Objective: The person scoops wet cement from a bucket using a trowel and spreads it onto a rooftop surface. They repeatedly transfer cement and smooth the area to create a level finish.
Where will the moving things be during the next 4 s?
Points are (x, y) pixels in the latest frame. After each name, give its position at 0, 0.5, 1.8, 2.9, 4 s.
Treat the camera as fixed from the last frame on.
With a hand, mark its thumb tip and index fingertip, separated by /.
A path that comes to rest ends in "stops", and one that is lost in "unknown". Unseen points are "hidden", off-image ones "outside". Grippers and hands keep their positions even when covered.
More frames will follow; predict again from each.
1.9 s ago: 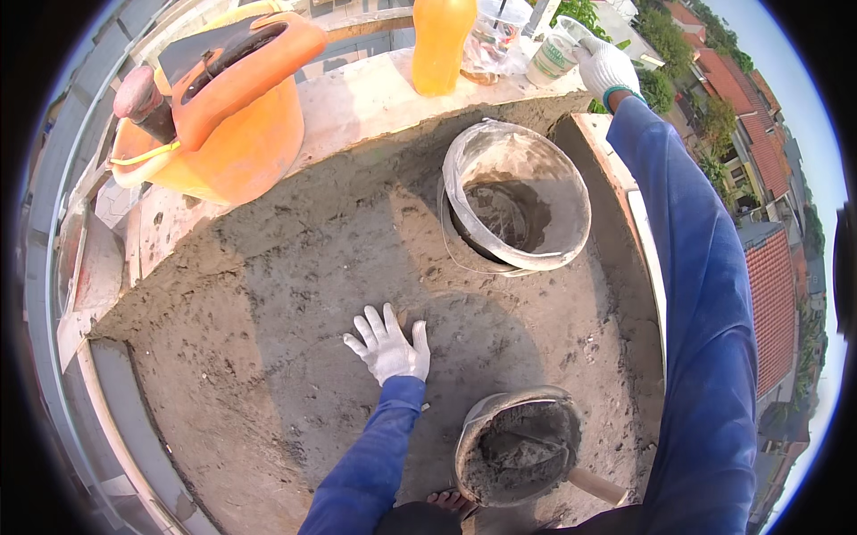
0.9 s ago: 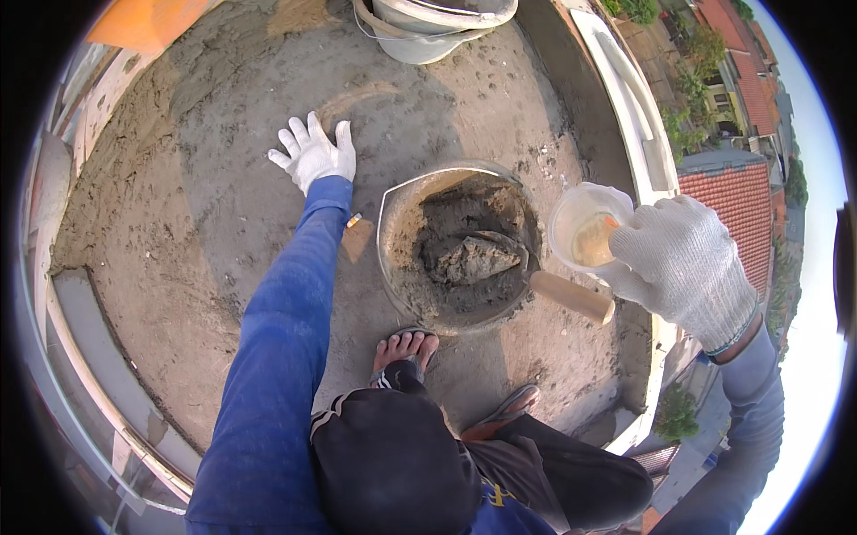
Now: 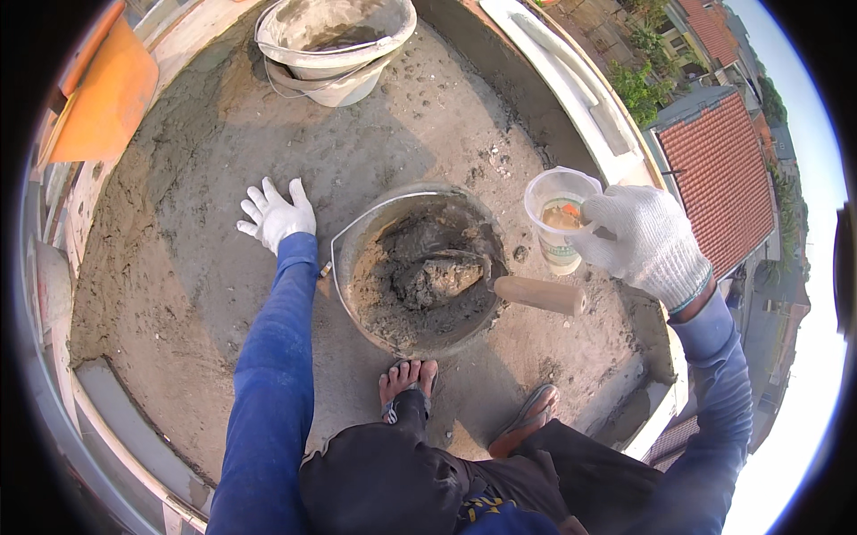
clear plastic cup with green print: (561, 218) (532, 172) (540, 185) stops
bucket of wet cement: (419, 274) (419, 274) (539, 367) (548, 406) (562, 424)
trowel with wooden handle: (479, 281) (479, 281) (565, 423) (622, 468) (539, 434)
left hand: (294, 182)/(263, 182) (286, 180)/(255, 178) (579, 250)/(554, 248) (571, 338)/(588, 336) (575, 373)/(578, 358)
right hand: (586, 243)/(593, 219) (527, 184)/(537, 180) (564, 412)/(532, 398) (598, 466)/(605, 463) (519, 436)/(517, 441)

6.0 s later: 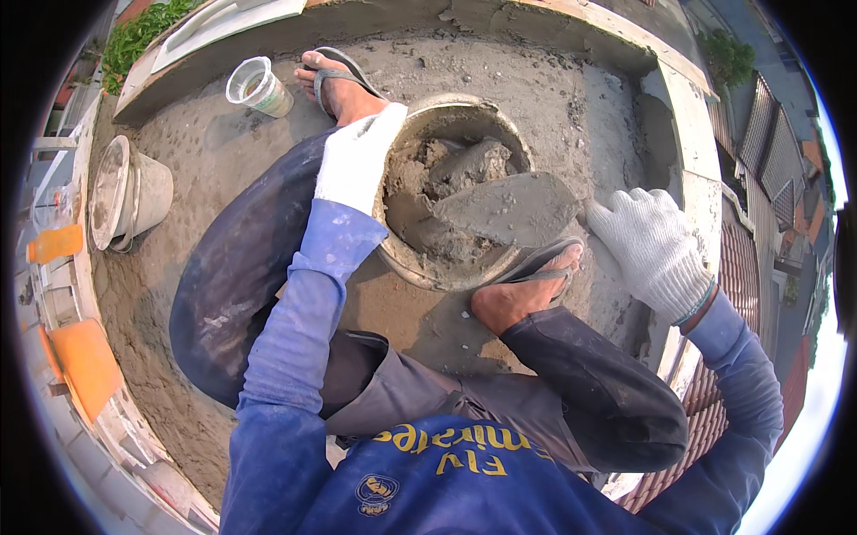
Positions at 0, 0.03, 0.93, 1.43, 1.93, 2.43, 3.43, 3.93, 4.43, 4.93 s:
bucket of wet cement: (453, 191) (451, 193) (456, 192) (461, 198) (482, 201) (491, 198) (489, 194) (487, 194) stops
trowel with wooden handle: (538, 210) (550, 195) (496, 219) (566, 185) (481, 252) (518, 241) (651, 127) (634, 131) (650, 124) (659, 152)
left hand: (392, 126)/(403, 120) (395, 123)/(407, 122) (414, 138)/(406, 120) (422, 131)/(423, 123) (448, 144)/(441, 137) (427, 133)/(443, 142) (422, 129)/(435, 141) (419, 129)/(434, 137) (413, 128)/(427, 134) (416, 122)/(433, 134)
right hand: (605, 234)/(602, 218) (614, 226)/(615, 210) (532, 262)/(541, 249) (596, 228)/(612, 224) (512, 279)/(512, 267) (534, 282)/(542, 276) (647, 129)/(636, 129) (614, 131)/(604, 137) (640, 128)/(628, 128) (649, 159)/(638, 162)

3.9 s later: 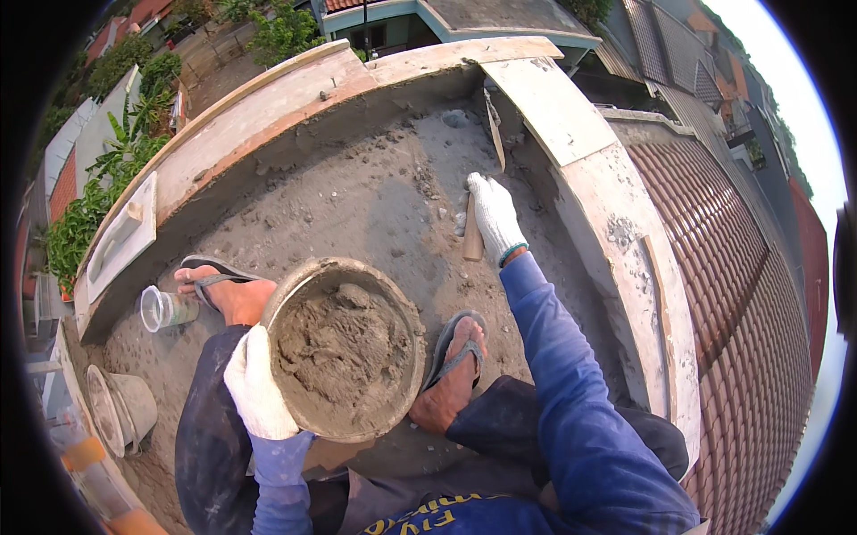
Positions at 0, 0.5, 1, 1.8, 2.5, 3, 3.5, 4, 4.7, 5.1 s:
trowel with wooden handle: (494, 160) (507, 141) (529, 165) (415, 359) (401, 383) (414, 371) (508, 260) (532, 207) (542, 206) (566, 220)
left hand: (257, 333)/(277, 325) (254, 332)/(273, 324) (252, 329)/(275, 324) (273, 313)/(286, 303) (277, 322)/(287, 314) (290, 342)/(277, 309) (270, 332)/(276, 323) (255, 327)/(280, 325) (257, 323)/(277, 317) (254, 318)/(274, 310)
right hand: (472, 176)/(468, 186) (498, 152)/(488, 160) (522, 179)/(514, 189) (470, 371)/(489, 355) (425, 392)/(441, 376) (434, 396)/(442, 380) (511, 300)/(522, 308) (524, 245)/(525, 259) (541, 221)/(537, 237) (556, 234)/(548, 245)

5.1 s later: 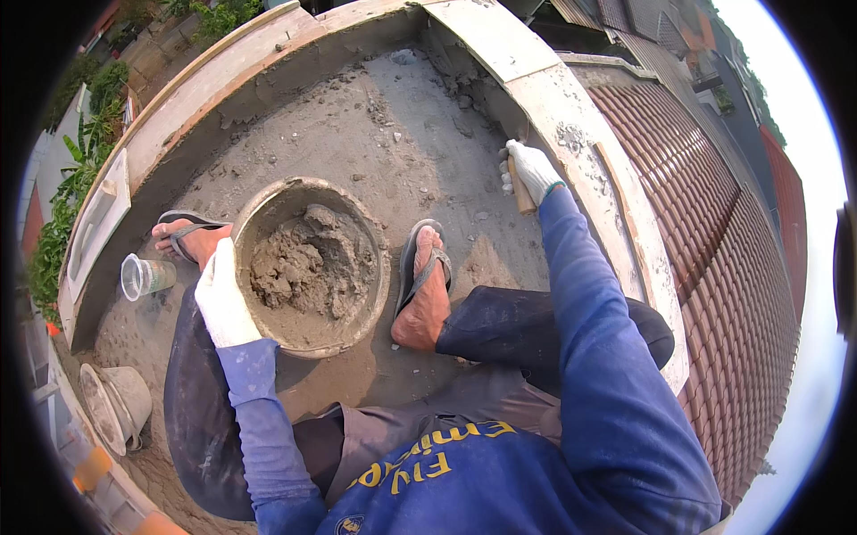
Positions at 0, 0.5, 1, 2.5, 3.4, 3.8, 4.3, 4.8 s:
bucket of wet cement: (311, 267) (304, 269) (283, 268) (314, 272) (309, 276) (309, 276) (316, 268) (304, 269)
trowel with wooden handle: (516, 134) (522, 161) (418, 182) (349, 315) (375, 252) (351, 295) (369, 271) (434, 149)
left hand: (224, 246)/(243, 239) (227, 251)/(235, 238) (201, 242)/(222, 235) (238, 236)/(252, 232) (244, 240)/(256, 238) (252, 248)/(259, 241) (239, 249)/(253, 238) (234, 254)/(244, 252)
right hand: (508, 146)/(501, 159) (503, 184)/(507, 202) (429, 251)/(445, 248) (355, 322)/(376, 327) (413, 258)/(431, 246) (377, 306)/(396, 295) (403, 287)/(411, 271) (451, 191)/(464, 189)

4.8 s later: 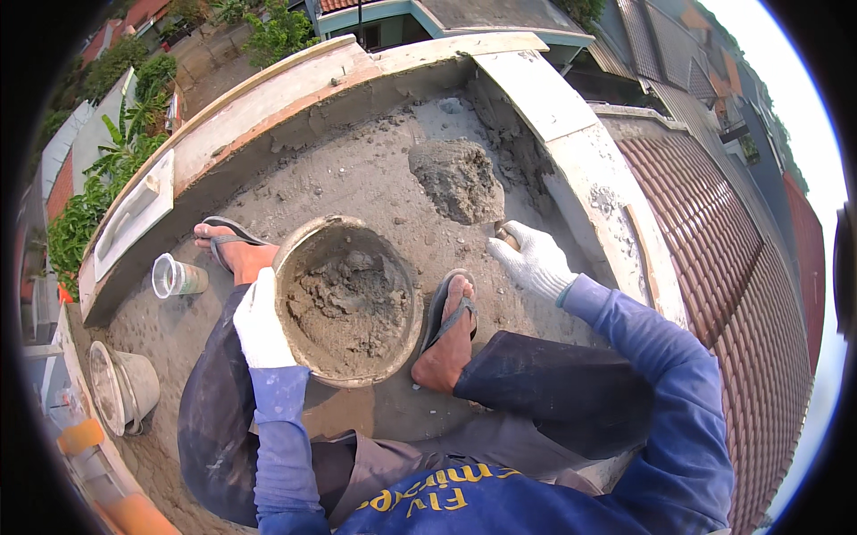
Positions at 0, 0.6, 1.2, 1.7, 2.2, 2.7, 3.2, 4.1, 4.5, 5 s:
bucket of wet cement: (347, 302) (347, 301) (343, 306) (338, 305) (328, 299) (319, 306) (325, 312) (330, 311) (328, 310) (337, 306)
trowel with wooden handle: (479, 203) (546, 195) (577, 232) (599, 296) (587, 287) (576, 299) (543, 186) (548, 204) (584, 260) (517, 191)
left hand: (281, 278)/(289, 276) (273, 277)/(284, 277) (257, 275)/(277, 275) (250, 276)/(263, 269) (248, 268)/(267, 264) (240, 277)/(262, 273) (236, 290)/(254, 285) (244, 294)/(260, 287) (242, 286)/(262, 282) (249, 283)/(269, 281)
right hand: (492, 246)/(503, 244) (546, 221)/(543, 237) (570, 254)/(565, 266) (585, 326)/(592, 326) (581, 315)/(586, 319) (565, 331)/(567, 334) (531, 210)/(525, 220) (545, 238)/(549, 241) (581, 287)/(575, 295) (515, 223)/(522, 227)

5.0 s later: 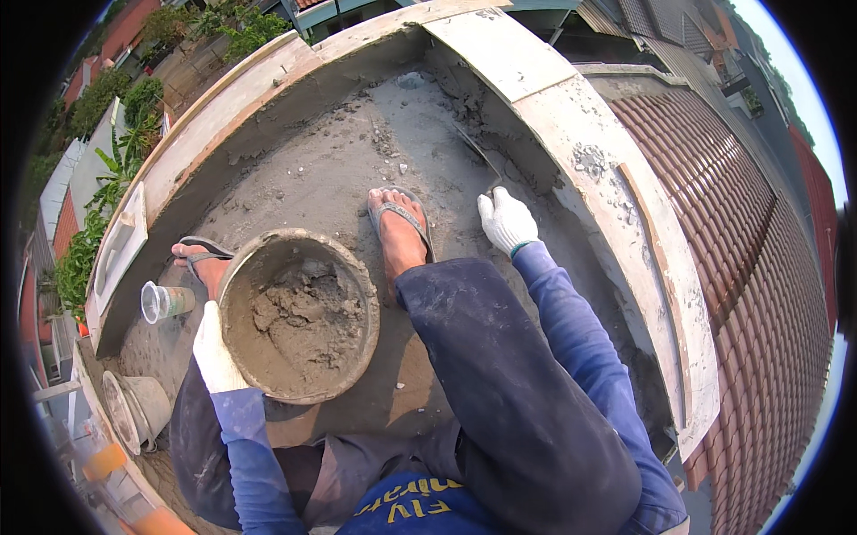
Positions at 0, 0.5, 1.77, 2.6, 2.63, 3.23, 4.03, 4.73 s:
bucket of wet cement: (297, 316) (292, 320) (306, 323) (315, 335) (315, 334) (296, 329) (294, 335) (294, 319)
trowel with wooden handle: (485, 162) (540, 177) (293, 286) (346, 364) (345, 368) (364, 290) (358, 341) (569, 202)
left hand: (209, 307)/(228, 302) (208, 312)/(226, 308) (239, 290)/(251, 283) (252, 315)/(258, 304) (251, 314)/(258, 304) (234, 311)/(243, 301) (241, 324)/(248, 310) (208, 320)/(230, 305)
right hand: (486, 198)/(497, 201) (537, 205)/(532, 217) (344, 311)/(343, 291) (369, 388)/(393, 375) (365, 390)/(387, 378) (415, 299)/(419, 276) (381, 361)/(397, 349) (587, 253)/(602, 250)

